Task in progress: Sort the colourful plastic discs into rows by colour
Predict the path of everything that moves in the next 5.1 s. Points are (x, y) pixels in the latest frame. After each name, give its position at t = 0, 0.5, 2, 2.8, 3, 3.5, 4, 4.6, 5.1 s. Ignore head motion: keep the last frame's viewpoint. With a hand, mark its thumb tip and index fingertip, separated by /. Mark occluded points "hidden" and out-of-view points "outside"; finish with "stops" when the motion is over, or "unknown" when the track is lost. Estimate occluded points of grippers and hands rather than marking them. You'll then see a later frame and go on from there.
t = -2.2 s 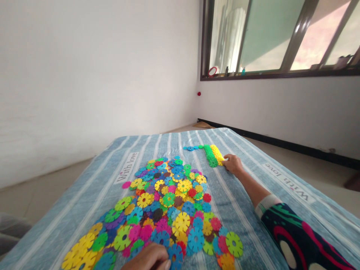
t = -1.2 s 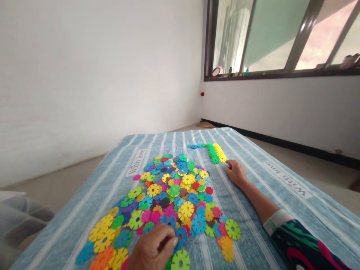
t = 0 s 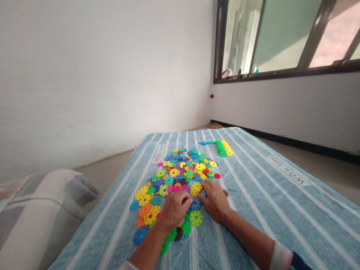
yellow plastic disc: hidden hidden hidden (192, 205) (192, 205) (192, 209) (191, 196) (196, 190) (195, 189)
yellow plastic disc: hidden hidden hidden hidden hidden hidden (186, 209) (186, 208) (187, 191)
pile of colourful plastic discs: (181, 187) (179, 191) (181, 193) (182, 190) (183, 188) (183, 184) (183, 175) stops
left hand: (190, 199)/(189, 205) (192, 200)/(194, 201) (192, 191)/(196, 189) (188, 204)/(191, 200) (191, 208)/(192, 204) (188, 211)/(189, 208) (190, 199)/(188, 201) (185, 214)/(186, 214) (185, 189)/(182, 200)
right hand: (200, 193)/(199, 187) (196, 207)/(194, 208) (213, 190)/(214, 195) (199, 189)/(200, 186) (201, 190)/(202, 185) (202, 184)/(201, 185) (194, 198)/(195, 202) (198, 191)/(198, 197) (198, 189)/(198, 194)

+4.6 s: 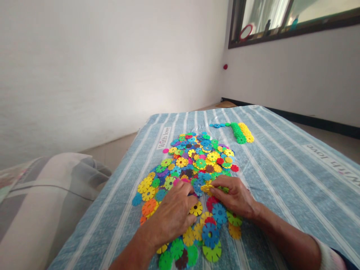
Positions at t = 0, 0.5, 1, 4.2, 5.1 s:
yellow plastic disc: (208, 187) (207, 186) (205, 187) (249, 143) (249, 143)
yellow plastic disc: (196, 208) (197, 189) (202, 190) (250, 144) (250, 144)
left hand: (194, 215)/(196, 214) (194, 187)/(191, 199) (199, 188)/(199, 196) (143, 193)/(149, 183) (146, 188)/(150, 180)
right hand: (211, 189)/(210, 195) (211, 187)/(211, 193) (209, 187)/(209, 194) (243, 166)/(242, 168) (243, 166)/(242, 167)

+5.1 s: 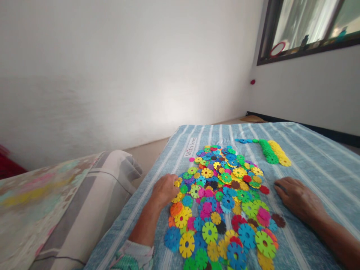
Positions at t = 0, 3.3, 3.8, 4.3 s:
yellow plastic disc: (178, 182) (287, 163) stops
left hand: (176, 187)/(179, 181) (200, 183)/(203, 180) (176, 208)/(180, 207) (179, 211)/(178, 211)
right hand: (276, 187)/(274, 188) (288, 171)/(288, 165) (275, 187)/(272, 188) (275, 187)/(274, 188)

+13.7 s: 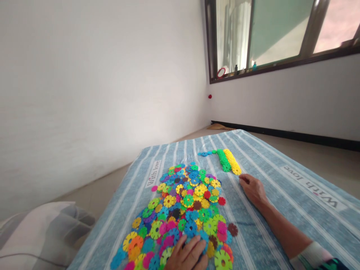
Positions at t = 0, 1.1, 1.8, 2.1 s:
pile of colourful plastic discs: (179, 216) (179, 215) (182, 209) (182, 211)
left hand: (200, 262)/(206, 258) (226, 258)/(230, 252) (196, 204)/(195, 193) (181, 198)/(181, 190)
right hand: (241, 179)/(238, 178) (237, 184)/(234, 185) stops

